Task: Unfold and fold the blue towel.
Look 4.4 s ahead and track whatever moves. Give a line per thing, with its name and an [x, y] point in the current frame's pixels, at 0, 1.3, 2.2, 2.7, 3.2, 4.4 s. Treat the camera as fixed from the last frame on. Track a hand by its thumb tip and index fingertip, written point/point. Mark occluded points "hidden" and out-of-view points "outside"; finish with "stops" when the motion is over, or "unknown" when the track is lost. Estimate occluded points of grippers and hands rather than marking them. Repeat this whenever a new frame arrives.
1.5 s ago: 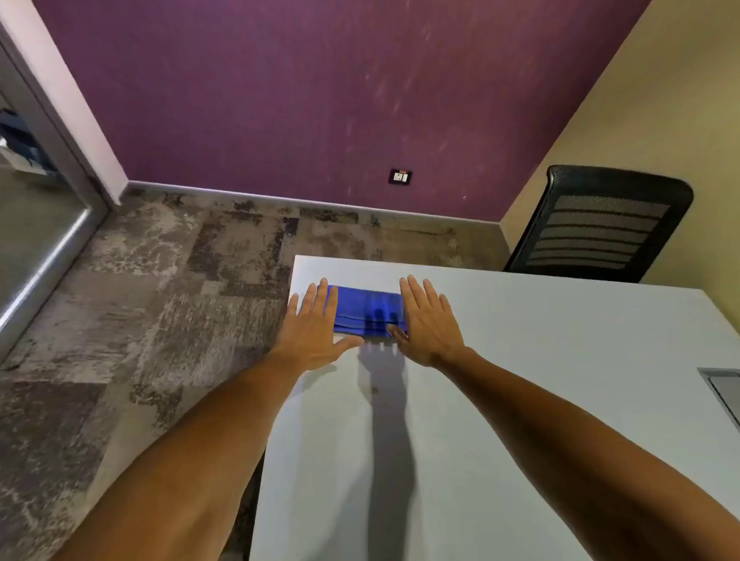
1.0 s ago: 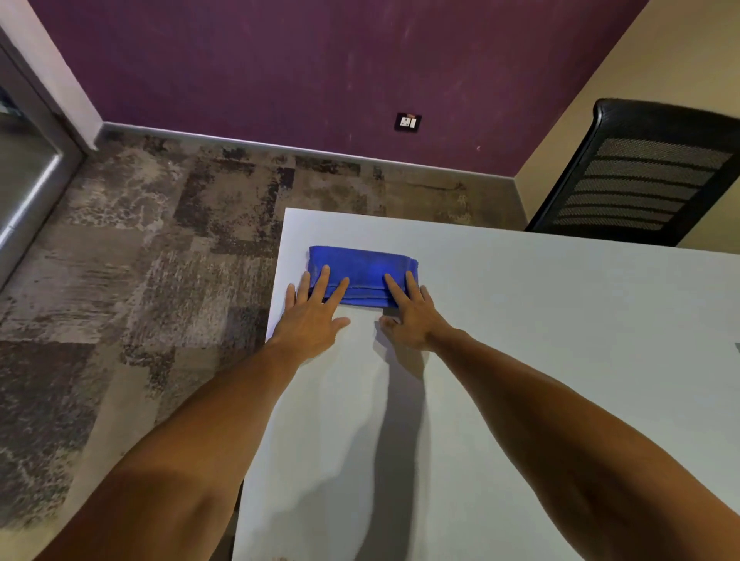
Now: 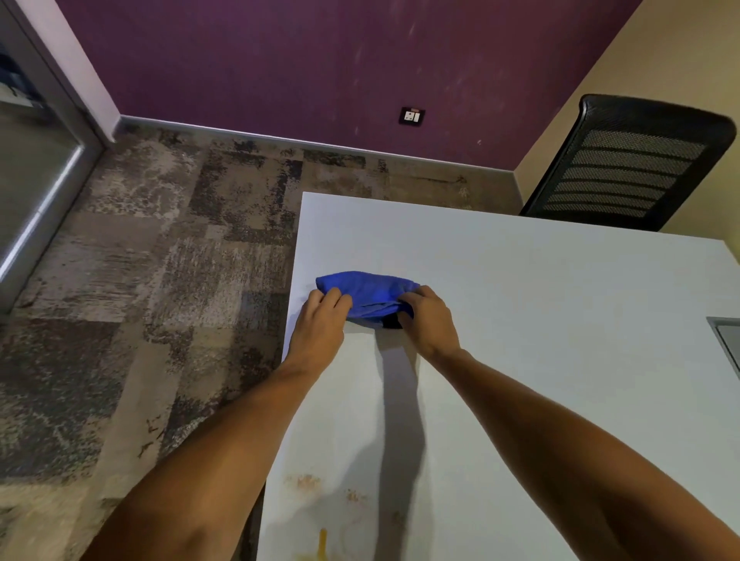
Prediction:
blue towel: [368, 294] outside outside outside outside hidden
left hand: [321, 324]/[342, 313] outside outside outside outside unknown
right hand: [408, 317]/[397, 308] outside outside outside unknown

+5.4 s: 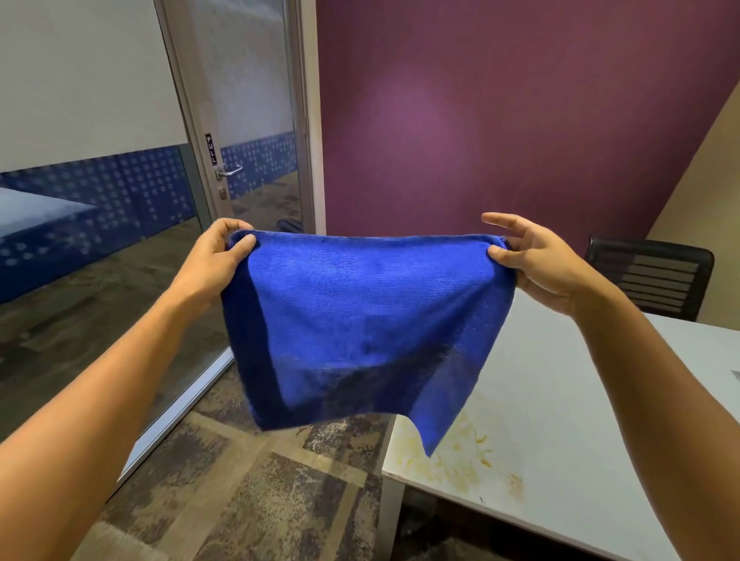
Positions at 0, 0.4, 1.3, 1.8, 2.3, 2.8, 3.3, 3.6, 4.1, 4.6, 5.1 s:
blue towel: [364, 326] [370, 301] [361, 417] [367, 365] [380, 364] [396, 384] [412, 394] [413, 398] [418, 358] [457, 368] [412, 363]
left hand: [252, 235]/[255, 234] [240, 226]/[273, 241] [260, 387]/[260, 372] [269, 340]/[273, 338] [277, 303]/[271, 321] [377, 322]/[375, 327] [407, 324]/[413, 334] [412, 326]/[417, 327] [368, 295]/[377, 293] [451, 322]/[446, 283] [427, 284]/[429, 288]
right hand: [490, 254]/[480, 223] [491, 246]/[469, 248] [464, 371]/[453, 386] [492, 338]/[485, 341] [495, 322]/[510, 320] [435, 328]/[444, 339] [411, 341]/[416, 343] [430, 344]/[431, 328] [472, 321]/[480, 323] [439, 306]/[456, 279] [444, 366]/[445, 357]

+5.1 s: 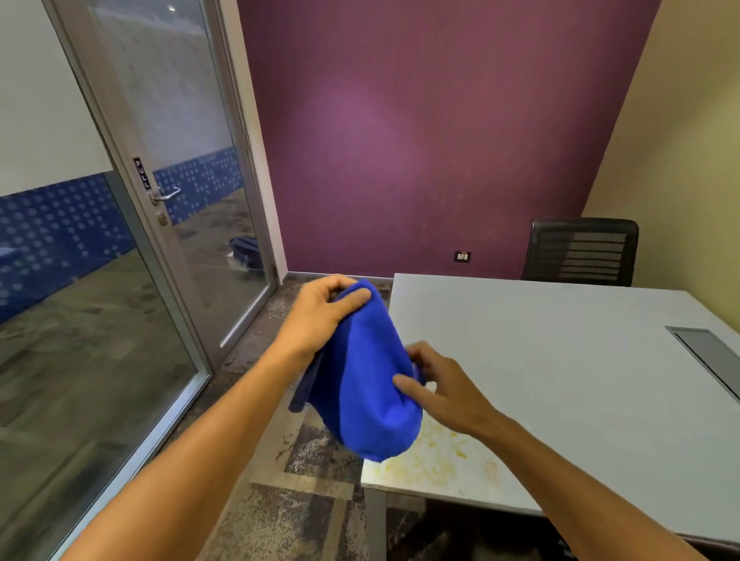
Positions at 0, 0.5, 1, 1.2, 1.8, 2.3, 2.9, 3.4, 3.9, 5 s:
blue towel: [364, 374] [390, 367] [389, 363] [394, 363] [367, 403] [387, 419] [393, 424] [396, 365] [404, 371] [510, 416]
left hand: [369, 292]/[371, 295] [348, 289]/[351, 298] [344, 287]/[351, 298] [349, 289]/[357, 296] [315, 341]/[325, 363] [346, 394]/[351, 400] [350, 410]/[357, 384] [331, 351]/[323, 328] [334, 346]/[338, 354] [501, 409]/[498, 396]
right hand: [397, 371]/[398, 361] [457, 362]/[466, 363] [472, 342]/[469, 351] [469, 343]/[464, 350] [432, 379]/[417, 380] [430, 402]/[434, 384] [430, 403]/[464, 370] [467, 356]/[456, 333] [474, 358]/[469, 358] [513, 371]/[502, 343]

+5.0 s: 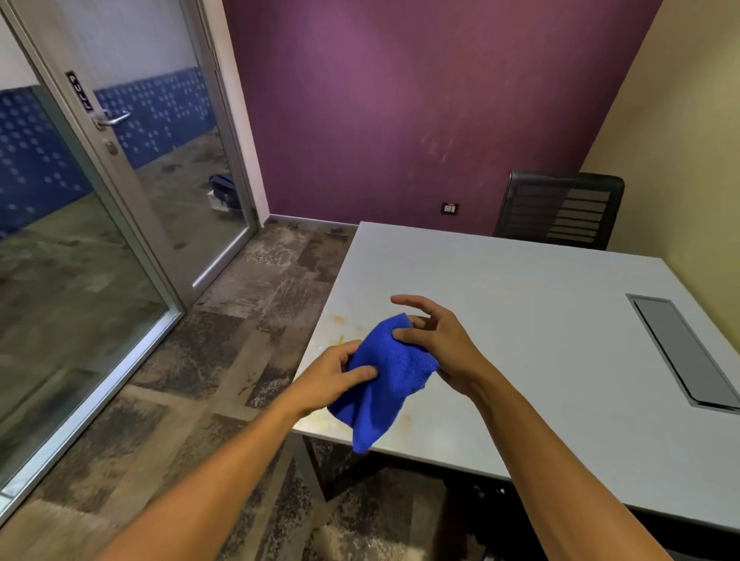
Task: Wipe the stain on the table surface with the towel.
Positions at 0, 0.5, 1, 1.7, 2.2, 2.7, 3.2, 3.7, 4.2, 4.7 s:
blue towel: [385, 377] [415, 435] [432, 428] [430, 406] [414, 353] [376, 318] [340, 307] [286, 295] [353, 277] [396, 323]
left hand: [378, 370]/[383, 356] [411, 416]/[414, 411] [410, 452]/[430, 415] [450, 430]/[445, 399] [434, 371]/[424, 348] [392, 326]/[383, 310] [354, 314]/[346, 300] [296, 296]/[287, 289] [347, 258]/[360, 270] [401, 324]/[398, 322]
right hand: [394, 332]/[390, 302] [450, 410]/[437, 388] [476, 409]/[490, 398] [480, 394]/[510, 408] [479, 389]/[509, 410] [474, 398]/[508, 412] [475, 399]/[508, 409] [474, 389]/[508, 412] stops

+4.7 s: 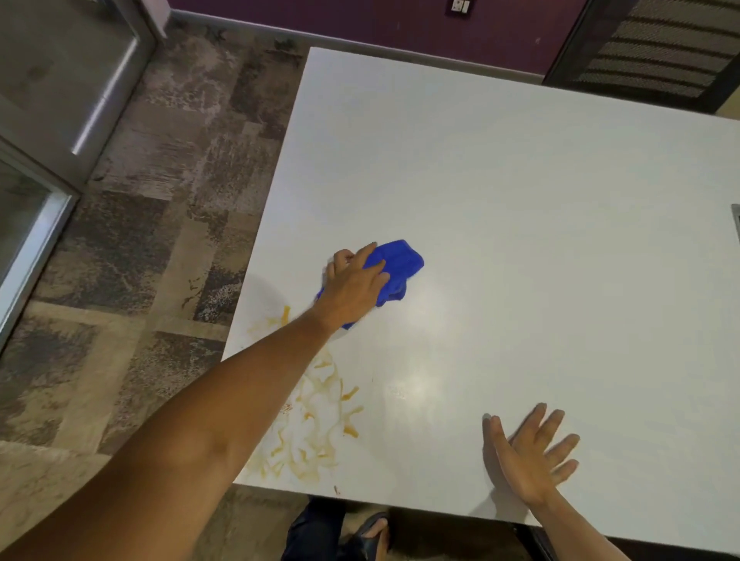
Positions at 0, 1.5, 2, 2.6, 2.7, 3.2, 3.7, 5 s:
blue towel: [376, 278] [384, 421] [303, 326] [205, 365] [197, 371] [347, 444] [324, 426] [359, 473]
left hand: [384, 283]/[379, 272] [400, 444]/[408, 400] [318, 323]/[304, 294] [196, 362]/[177, 345] [184, 366]/[166, 349] [375, 464]/[373, 415] [339, 442]/[335, 392] [382, 494]/[377, 448]
right hand: [491, 413]/[532, 408] [488, 403]/[523, 399] [492, 403]/[528, 396] [493, 401]/[529, 395] [494, 401]/[529, 395] [494, 397]/[532, 392] [503, 396]/[542, 388] [498, 396]/[541, 389]

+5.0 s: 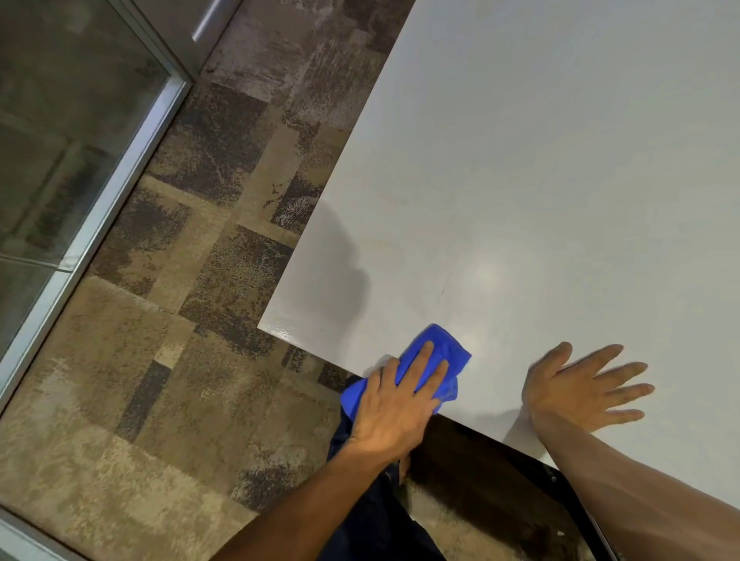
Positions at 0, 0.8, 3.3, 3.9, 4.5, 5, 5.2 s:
blue towel: [408, 374] [295, 263] [357, 179] [413, 294] [353, 189] [432, 351] [369, 352]
left hand: [426, 400]/[432, 356] [324, 269]/[306, 235] [386, 177]/[383, 148] [431, 317]/[454, 279] [378, 186]/[374, 157] [440, 372]/[467, 334] [381, 371]/[394, 323]
right hand: [577, 346]/[633, 352] [577, 346]/[628, 351] [569, 335]/[612, 344] [567, 353]/[611, 361] [567, 355]/[611, 362] [574, 352]/[619, 360] [577, 354]/[637, 360]

